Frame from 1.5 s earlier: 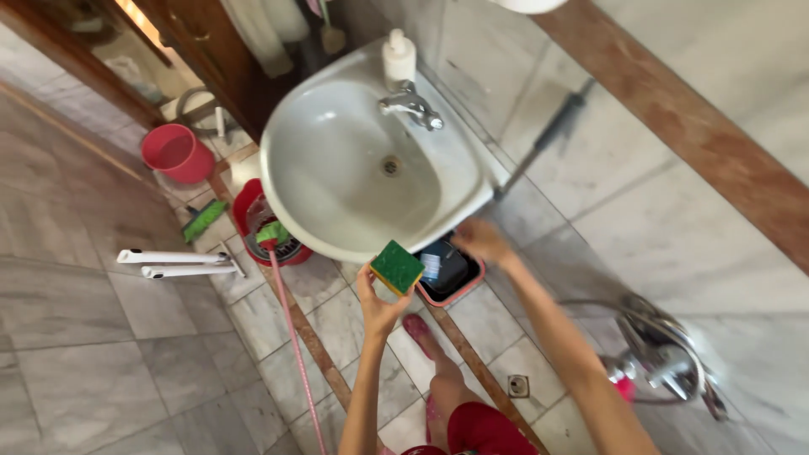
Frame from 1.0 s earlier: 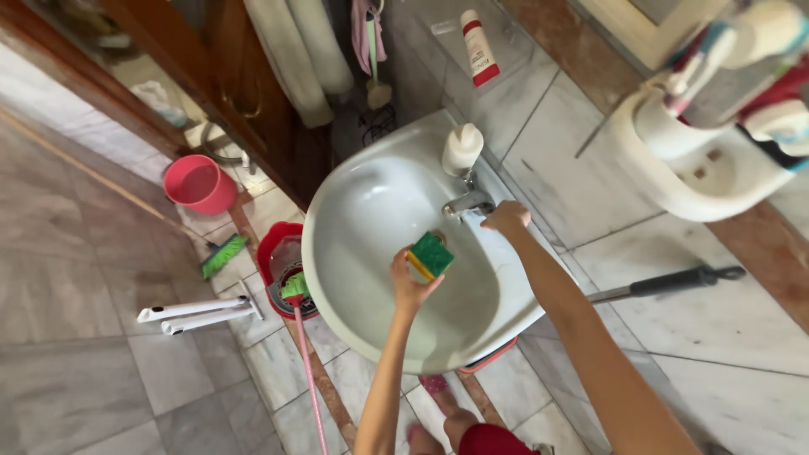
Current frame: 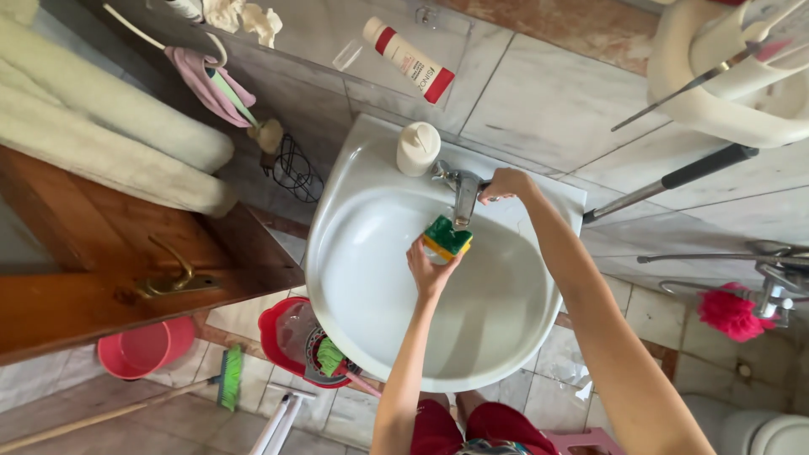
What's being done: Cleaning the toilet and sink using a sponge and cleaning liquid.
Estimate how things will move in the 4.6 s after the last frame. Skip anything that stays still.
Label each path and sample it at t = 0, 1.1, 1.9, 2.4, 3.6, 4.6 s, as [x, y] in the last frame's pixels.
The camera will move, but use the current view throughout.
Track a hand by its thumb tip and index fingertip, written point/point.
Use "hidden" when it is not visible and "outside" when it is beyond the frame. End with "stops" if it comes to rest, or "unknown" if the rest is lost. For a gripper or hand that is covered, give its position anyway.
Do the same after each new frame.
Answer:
yellow and green sponge: [446, 239] [441, 276] [510, 211] [508, 210] [535, 199] [536, 280]
left hand: [461, 253]/[425, 233] [449, 288]/[425, 276] [459, 308]/[460, 301] [465, 296]/[467, 291] [449, 289]/[441, 275] [450, 358]/[444, 347]
right hand: [484, 205]/[499, 196] [481, 206]/[508, 176] [518, 226]/[517, 202] [509, 224]/[512, 202] [543, 217]/[527, 204] [553, 295]/[529, 287]

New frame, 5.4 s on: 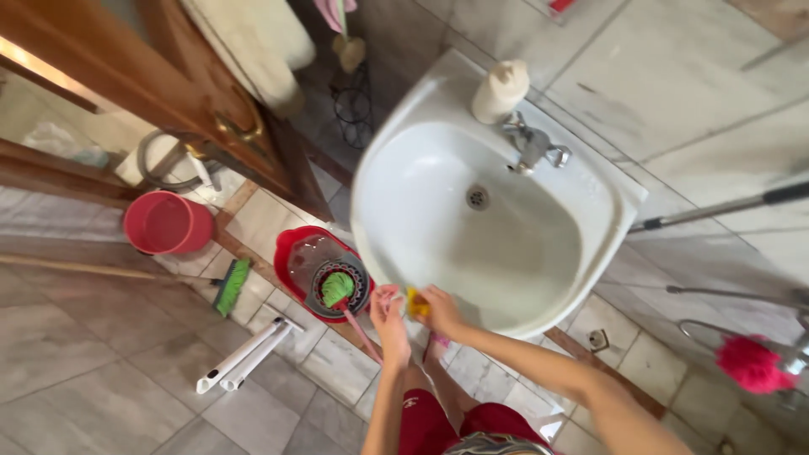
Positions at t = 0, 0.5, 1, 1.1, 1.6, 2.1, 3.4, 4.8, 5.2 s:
yellow and green sponge: [418, 303] [373, 255] [387, 158] [358, 194] [435, 84] [448, 75] [500, 122] [555, 157] [563, 148]
white soap dispenser bottle: [499, 92] [499, 92] [499, 92] [499, 92] [499, 92] [499, 92] [453, 63] [481, 84] [481, 84]
left hand: [401, 300]/[397, 291] [338, 245]/[333, 237] [347, 213]/[344, 203] [345, 207]/[342, 198] [353, 200]/[351, 190] [377, 168]/[376, 156] [468, 78]/[448, 33] [448, 177]/[436, 152] [472, 234]/[466, 214]
right hand: [414, 317]/[417, 301] [368, 266]/[373, 251] [378, 160]/[397, 161] [355, 215]/[358, 200] [434, 94]/[447, 77] [445, 92]/[446, 67] [484, 133]/[501, 119] [566, 169]/[551, 155] [561, 173]/[563, 147]

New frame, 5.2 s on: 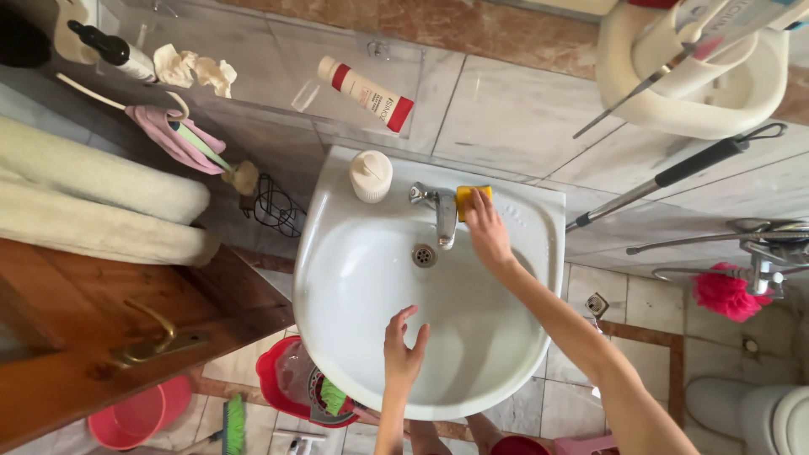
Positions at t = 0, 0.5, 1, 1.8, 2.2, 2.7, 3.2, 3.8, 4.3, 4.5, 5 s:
yellow and green sponge: [473, 201] [468, 197] [483, 204] [437, 208] [444, 199] [442, 199] [485, 197] [474, 224] [493, 185] [536, 197] [513, 227]
left hand: [427, 327]/[413, 308] [421, 342]/[406, 324] [419, 350]/[406, 331] [424, 347]/[411, 328] [415, 344]/[402, 326] [433, 343]/[421, 325] [452, 343]/[441, 324] [459, 336]/[448, 317] [459, 332]/[447, 314] [450, 332]/[439, 315] [449, 333]/[437, 316]
right hand: [482, 223]/[472, 201] [468, 214]/[464, 195] [483, 184]/[479, 196] [438, 214]/[436, 200] [443, 198]/[439, 189] [451, 214]/[439, 187] [471, 217]/[486, 194] [478, 236]/[467, 217] [507, 208]/[479, 196] [548, 211]/[525, 195] [527, 240]/[501, 223]

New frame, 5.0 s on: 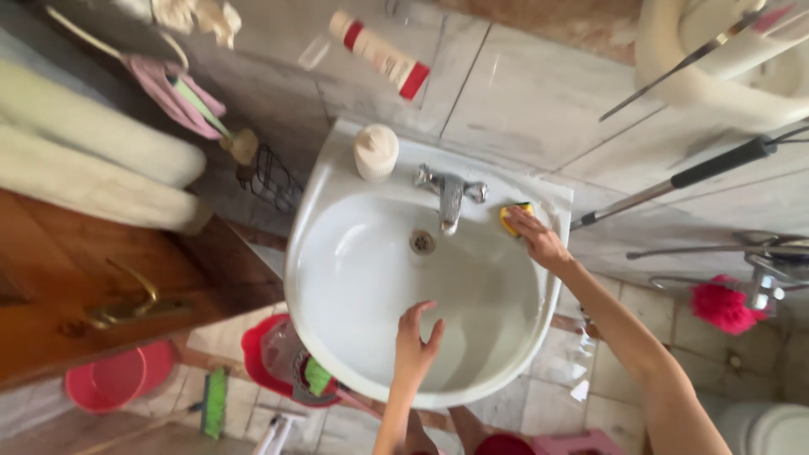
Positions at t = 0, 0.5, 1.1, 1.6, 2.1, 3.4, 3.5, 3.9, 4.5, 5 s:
yellow and green sponge: [516, 219] [475, 222] [442, 183] [417, 175] hidden [402, 359] [363, 322] [364, 336] [370, 264] [346, 239]
left hand: [441, 320]/[430, 302] [432, 323]/[422, 305] [410, 322]/[398, 305] [392, 334]/[380, 317] [371, 340]/[358, 324] [363, 396]/[350, 381] [357, 392]/[346, 378] [345, 381]/[334, 367] [347, 367]/[337, 351] [343, 358]/[332, 343]
right hand: [528, 233]/[503, 214] [488, 232]/[466, 222] [453, 180]/[440, 180] [431, 188]/[408, 168] [433, 168]/[434, 166] [413, 370]/[398, 353] [371, 337]/[361, 314] [374, 357]/[362, 330] [364, 290]/[366, 276] [329, 247]/[341, 226]

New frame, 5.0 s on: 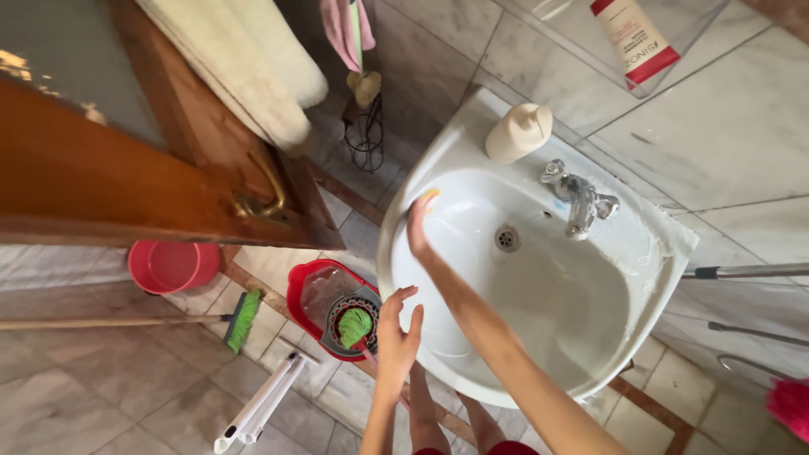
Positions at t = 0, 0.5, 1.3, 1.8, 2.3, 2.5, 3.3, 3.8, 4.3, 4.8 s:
yellow and green sponge: [427, 200] [465, 183] [423, 212] [437, 206] [589, 288] [582, 256] [483, 181] [498, 186] [483, 299] [441, 252]
left hand: [420, 306]/[413, 289] [408, 303]/[402, 285] [407, 323]/[401, 304] [399, 321]/[392, 303] [473, 314]/[468, 295] [486, 326]/[480, 306] [478, 323]/[472, 305] [481, 307]/[474, 289] [475, 322]/[469, 303] [450, 311]/[444, 293]
right hand: [410, 202]/[426, 186] [503, 177]/[479, 173] [428, 218]/[424, 200] [418, 208]/[427, 202] [571, 320]/[576, 281] [571, 298]/[572, 257] [498, 213]/[484, 186] [510, 211]/[492, 188] [477, 328]/[476, 296] [425, 276]/[436, 248]

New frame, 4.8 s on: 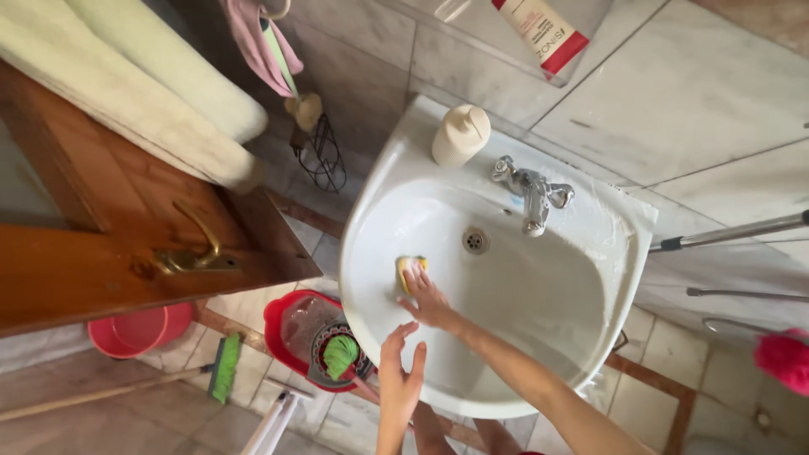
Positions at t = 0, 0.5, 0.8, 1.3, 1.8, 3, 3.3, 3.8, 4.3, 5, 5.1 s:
yellow and green sponge: [411, 272] [419, 228] [424, 228] [410, 231] [436, 258] [421, 296] [406, 219] [410, 209] [378, 250] [482, 273] [448, 251]
left hand: [419, 341]/[411, 323] [420, 351]/[412, 330] [416, 341]/[408, 322] [411, 336]/[404, 316] [415, 334]/[409, 314] [424, 340]/[416, 320] [414, 349]/[405, 330] [409, 348]/[400, 329] [402, 365]/[392, 345] [411, 368]/[401, 348] [415, 368]/[405, 347]
right hand: [398, 300]/[405, 269] [417, 239]/[415, 224] [420, 236]/[415, 225] [411, 233]/[407, 226] [437, 254]/[435, 252] [427, 320]/[419, 298] [386, 235]/[403, 214] [392, 204]/[419, 195] [372, 272]/[380, 244] [458, 287]/[470, 263] [426, 271]/[433, 258]

